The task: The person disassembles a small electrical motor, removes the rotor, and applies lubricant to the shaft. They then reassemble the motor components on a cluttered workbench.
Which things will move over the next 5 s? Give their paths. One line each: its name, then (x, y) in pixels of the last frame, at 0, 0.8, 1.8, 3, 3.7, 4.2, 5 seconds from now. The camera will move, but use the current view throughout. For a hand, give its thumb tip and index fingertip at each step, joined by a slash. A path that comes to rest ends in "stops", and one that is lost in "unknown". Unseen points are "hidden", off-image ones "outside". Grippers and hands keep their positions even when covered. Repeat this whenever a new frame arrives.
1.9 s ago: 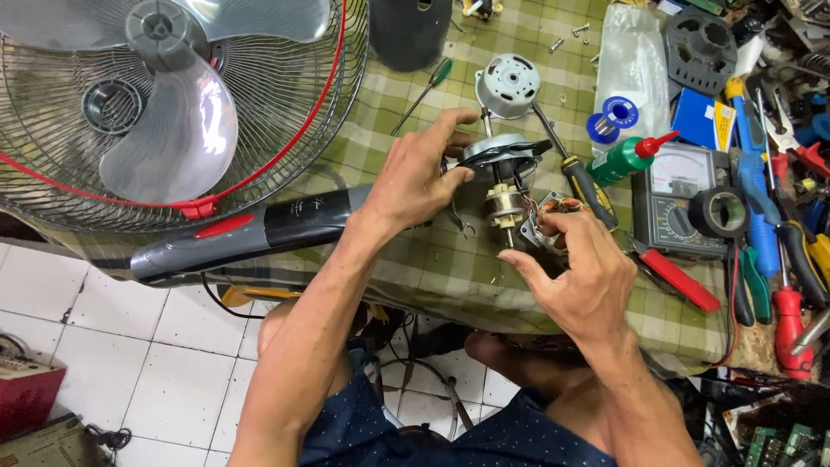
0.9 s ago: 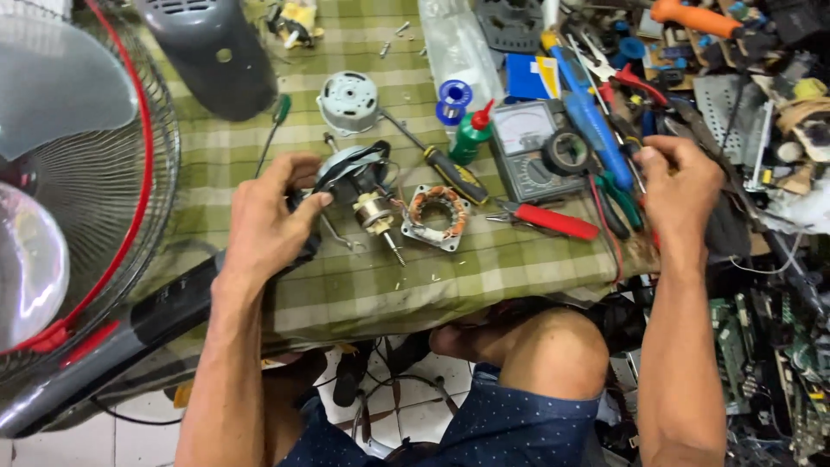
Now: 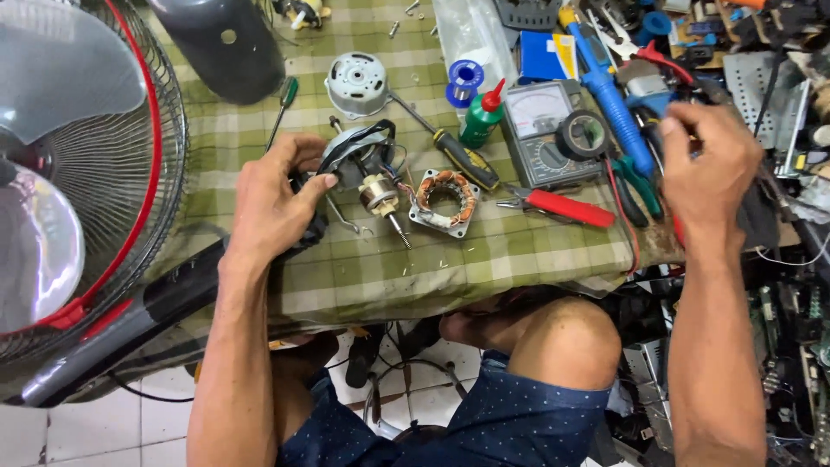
silver motor end housing with black cable: (353, 148) (358, 145) (342, 147) (335, 156) stops
motor rotor with steel shaft: (379, 193) (379, 191) (367, 192) (358, 201) stops
green oil bottle with red nozzle: (481, 118) (481, 118) (487, 103) (415, 157) (418, 151) stops
red utility knife: (567, 208) (599, 200) (604, 195) stops
left hand: (333, 179)/(325, 144) (336, 179)/(327, 141) (324, 178)/(319, 150) (323, 181)/(311, 156) stops
right hand: (661, 118)/(664, 111) (584, 197)/(595, 177) (479, 119)/(498, 88) (421, 167)/(398, 142) (420, 164)/(398, 140) (414, 160)/(392, 137) (418, 153)/(388, 139)

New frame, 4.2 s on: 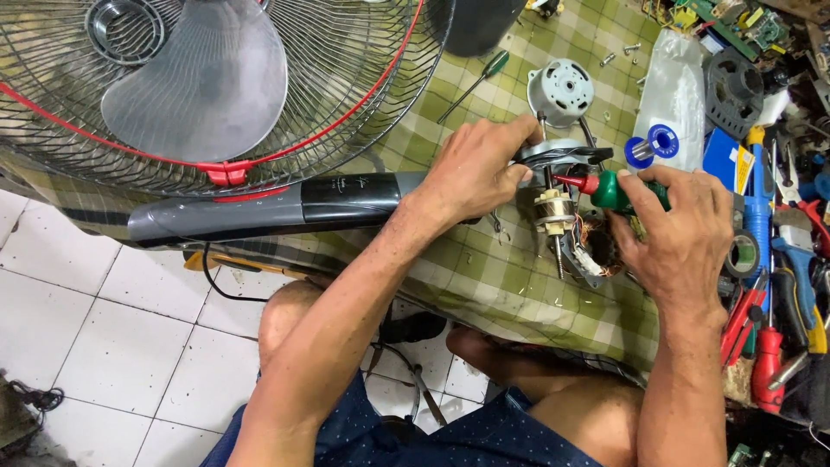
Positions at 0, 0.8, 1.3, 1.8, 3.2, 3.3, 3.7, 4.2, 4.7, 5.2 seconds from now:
motor rotor with steel shaft: (554, 211) (556, 209) (556, 209) (554, 210) (566, 192) (569, 188) (575, 172) (571, 172) (580, 173) (584, 175)
green oil bottle with red nozzle: (617, 191) (617, 188) (610, 188) (726, 179) (646, 179) stops
grey and black fan column with red oval: (288, 205) (288, 205) (288, 205) (288, 205) (293, 206) (293, 206) (294, 214) (295, 215) (298, 215) (307, 214)
left hand: (526, 173)/(531, 146) (523, 171)/(530, 144) (525, 170)/(533, 142) (526, 173)/(532, 147) (507, 155)/(521, 140) (512, 155)/(517, 150) (517, 150)/(518, 149) (518, 147)/(517, 159) stops
right hand: (610, 201)/(625, 174) (621, 198)/(622, 175) (611, 194)/(618, 172) (708, 186)/(776, 161) (573, 216)/(598, 214) (578, 217)/(612, 212) (599, 168)/(644, 217) (587, 176)/(628, 190) (601, 175)/(661, 217) (611, 171)/(655, 203)

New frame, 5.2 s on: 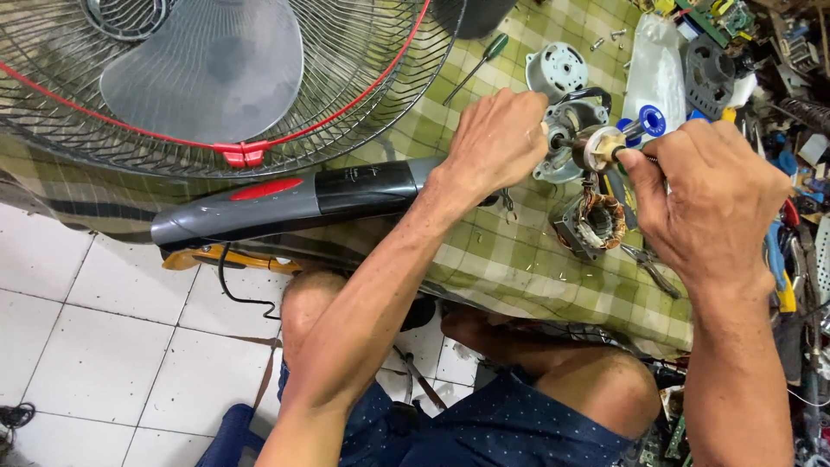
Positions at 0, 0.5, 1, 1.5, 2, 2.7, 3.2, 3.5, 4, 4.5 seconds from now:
silver motor end housing with black cable: (571, 137) (572, 138) (576, 139) (579, 137) (583, 136) (582, 134) (583, 135) (582, 132) (587, 134) (589, 134)
left hand: (531, 127)/(529, 135) (533, 123)/(535, 135) (535, 124)/(538, 135) (537, 125)/(538, 139) (532, 125)/(537, 139) (527, 128)/(539, 139) (529, 122)/(540, 138) (539, 121)/(547, 133) (539, 123)/(544, 136) (545, 118)/(545, 131)
right hand: (624, 143)/(666, 171) (618, 141)/(660, 167) (620, 143)/(676, 179) (613, 147)/(661, 190) (615, 138)/(663, 175) (606, 139)/(668, 181) (621, 139)/(668, 161) (630, 133)/(676, 163) (617, 136)/(676, 166) (617, 134)/(681, 176)

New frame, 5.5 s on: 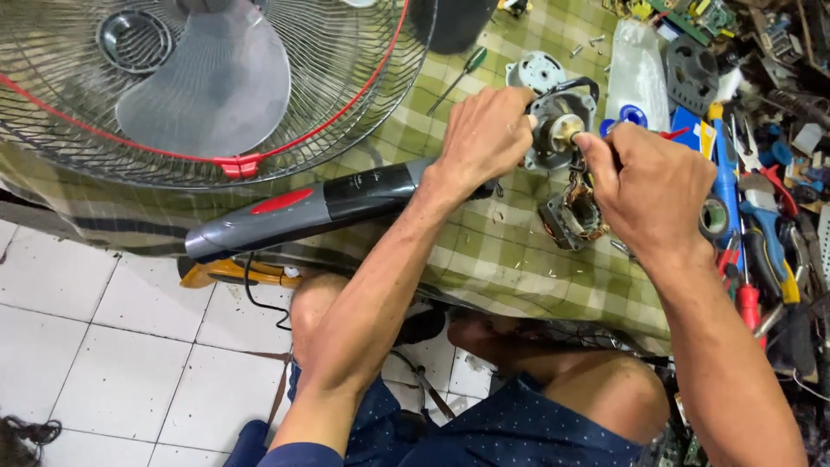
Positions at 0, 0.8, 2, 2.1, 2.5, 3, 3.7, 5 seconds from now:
motor rotor with steel shaft: (564, 132) (572, 134) (570, 135) (572, 133) (578, 135) stops
right hand: (578, 134)/(624, 175) (595, 134)/(639, 163) (585, 138)/(621, 173) (591, 135)/(621, 162) (593, 134)/(623, 159) (605, 148)/(632, 173) (594, 139)/(627, 166) (599, 146)/(628, 177)

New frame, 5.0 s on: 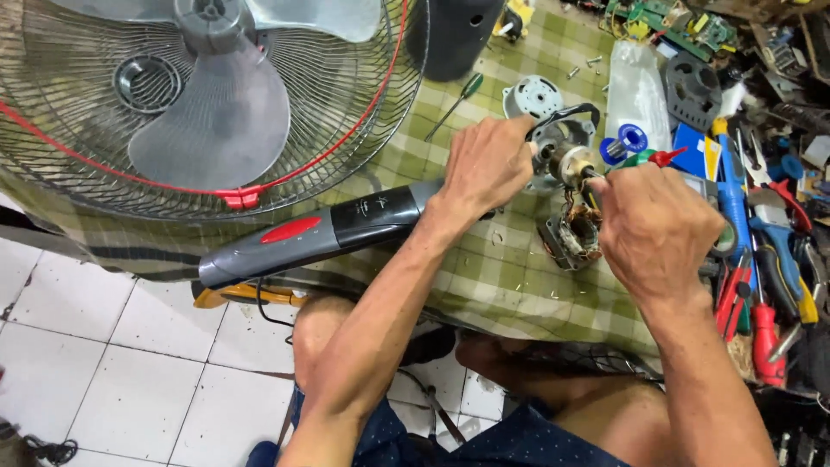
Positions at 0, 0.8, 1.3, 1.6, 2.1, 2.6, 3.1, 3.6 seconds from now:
left hand: (517, 144)/(527, 145) (513, 148)/(527, 143) (509, 150)/(523, 143) (516, 146)/(528, 149) (512, 151)/(530, 138) (528, 145)/(535, 147) (528, 145)/(537, 137) (536, 149)/(540, 134)
right hand: (590, 171)/(622, 201) (579, 177)/(612, 199) (594, 175)/(621, 190) (601, 192)/(625, 201) (589, 189)/(619, 200) (584, 182)/(615, 208) (584, 179)/(616, 209) (589, 185)/(610, 205)

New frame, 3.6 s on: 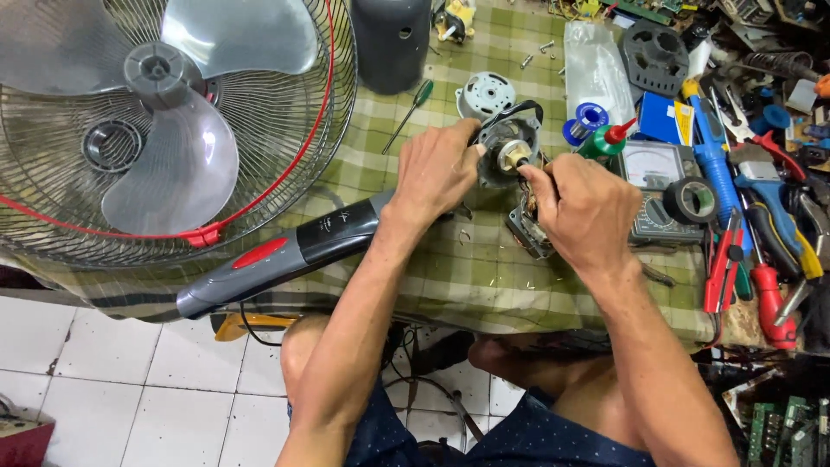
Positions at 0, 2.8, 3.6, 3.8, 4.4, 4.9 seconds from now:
motor rotor with steel shaft: (514, 156) (516, 169) (523, 167) (529, 160) (536, 164) (540, 163)
left hand: (470, 146)/(475, 130) (489, 168)/(480, 141) (490, 163)/(482, 144) stops
right hand: (523, 172)/(552, 188) (670, 216)/(677, 198) (542, 190)/(562, 208) (544, 181)/(563, 202) (552, 185)/(571, 209) (553, 186)/(576, 217)

